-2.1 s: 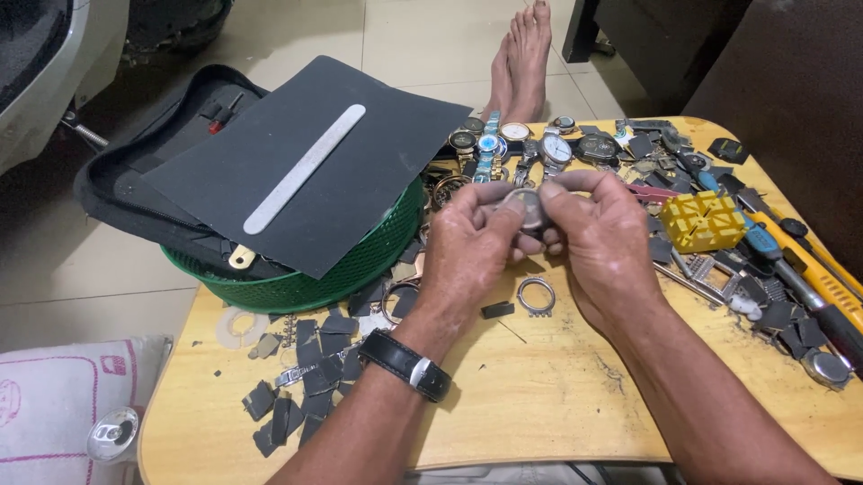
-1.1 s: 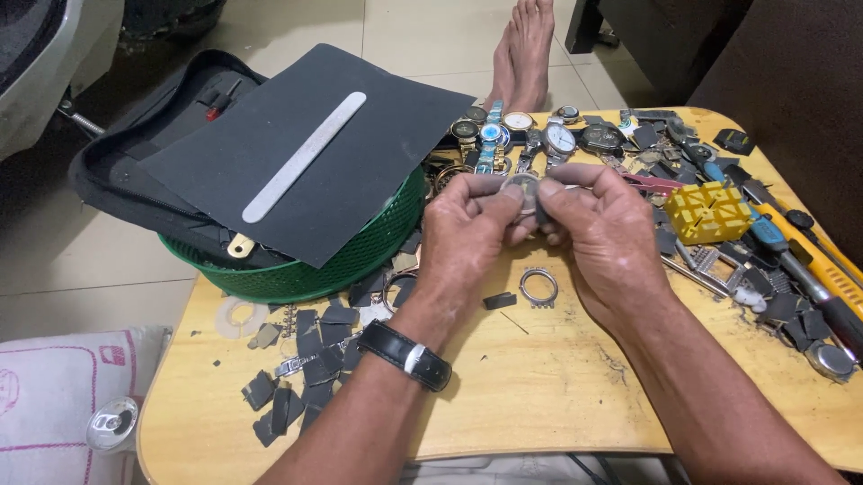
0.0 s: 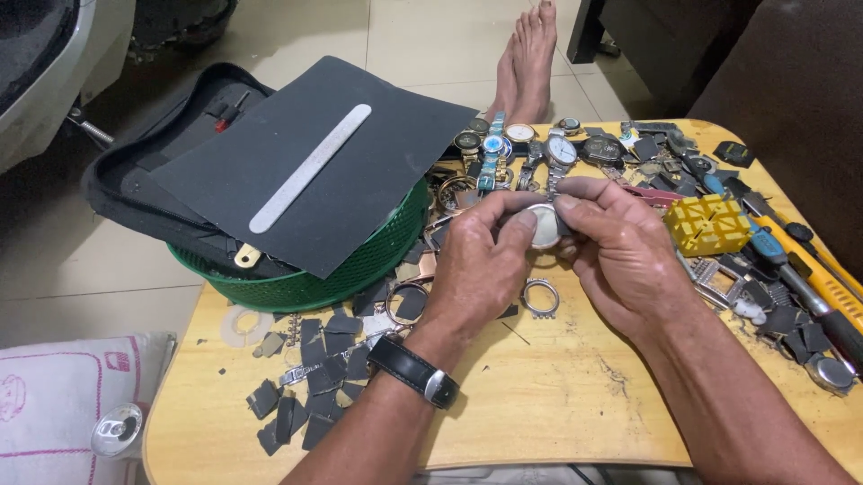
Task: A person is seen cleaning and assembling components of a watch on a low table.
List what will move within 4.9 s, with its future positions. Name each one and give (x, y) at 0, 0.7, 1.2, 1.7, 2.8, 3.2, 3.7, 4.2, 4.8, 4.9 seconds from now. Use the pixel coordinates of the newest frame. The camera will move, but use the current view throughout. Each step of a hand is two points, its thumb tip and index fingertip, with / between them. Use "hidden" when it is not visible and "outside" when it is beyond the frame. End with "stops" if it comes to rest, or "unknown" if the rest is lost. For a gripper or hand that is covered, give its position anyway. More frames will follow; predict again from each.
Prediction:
left hand: (525, 219)/(541, 200) (531, 220)/(540, 204) (529, 216)/(537, 208) (534, 214)/(541, 205) (527, 206)/(536, 199) (524, 202)/(530, 201) (543, 218)/(543, 193) (523, 208)/(521, 192) stops
right hand: (562, 197)/(567, 183) (561, 192)/(567, 180) (557, 197)/(560, 185) (561, 183)/(565, 181) (576, 197)/(570, 179) (576, 190)/(569, 175) (580, 185)/(567, 179) (568, 192)/(555, 179) stops

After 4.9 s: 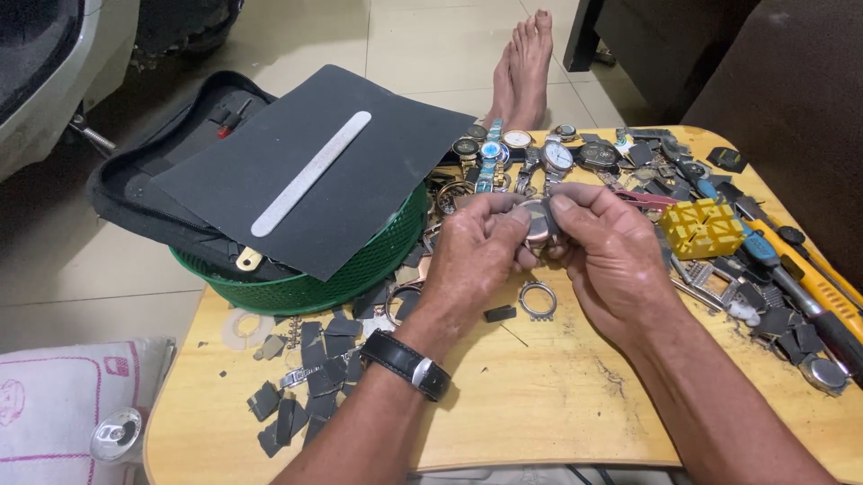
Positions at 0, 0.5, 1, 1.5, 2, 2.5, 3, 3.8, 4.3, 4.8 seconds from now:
round silver watch case: (535, 222) (557, 231) (551, 229) (545, 224) (544, 226) (530, 218) (526, 212) (525, 215) (525, 213) (530, 218)
left hand: (519, 215)/(519, 204) (543, 228)/(543, 210) (535, 224)/(533, 213) (535, 220)/(530, 204) (535, 226)/(528, 207) (516, 217)/(511, 195) (507, 213)/(504, 192) (507, 217)/(491, 186) (506, 205)/(503, 201) (518, 210)/(509, 210)
right hand: (557, 200)/(557, 188) (579, 190)/(569, 187) (575, 190)/(571, 189) (564, 198)/(568, 197) (565, 195)/(570, 188) (551, 204)/(559, 188) (550, 207)/(561, 187) (548, 205)/(557, 188) (555, 202)/(562, 190) (559, 197)/(566, 188)

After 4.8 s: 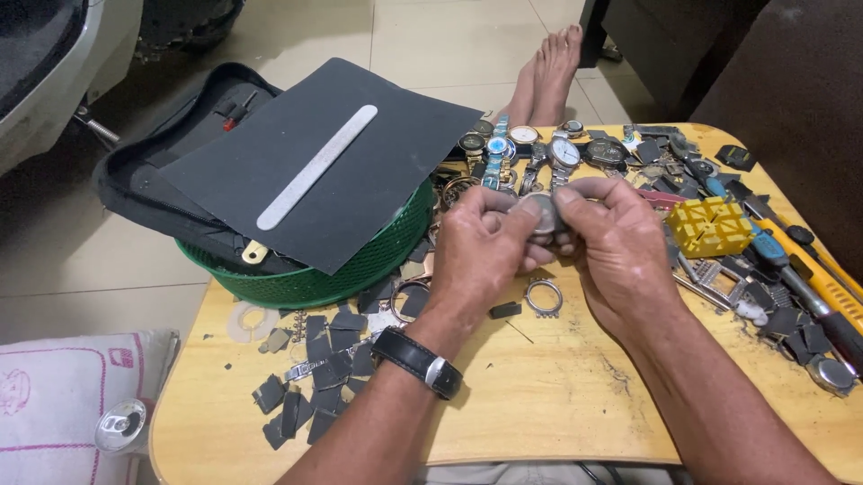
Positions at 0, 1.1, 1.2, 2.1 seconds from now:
left hand: (528, 205)/(519, 206) (521, 207)/(522, 205) (528, 211)/(533, 205) (517, 208)/(508, 177)
right hand: (570, 193)/(577, 184) (563, 192)/(570, 184) (564, 186)/(569, 185) (563, 211)/(549, 185)

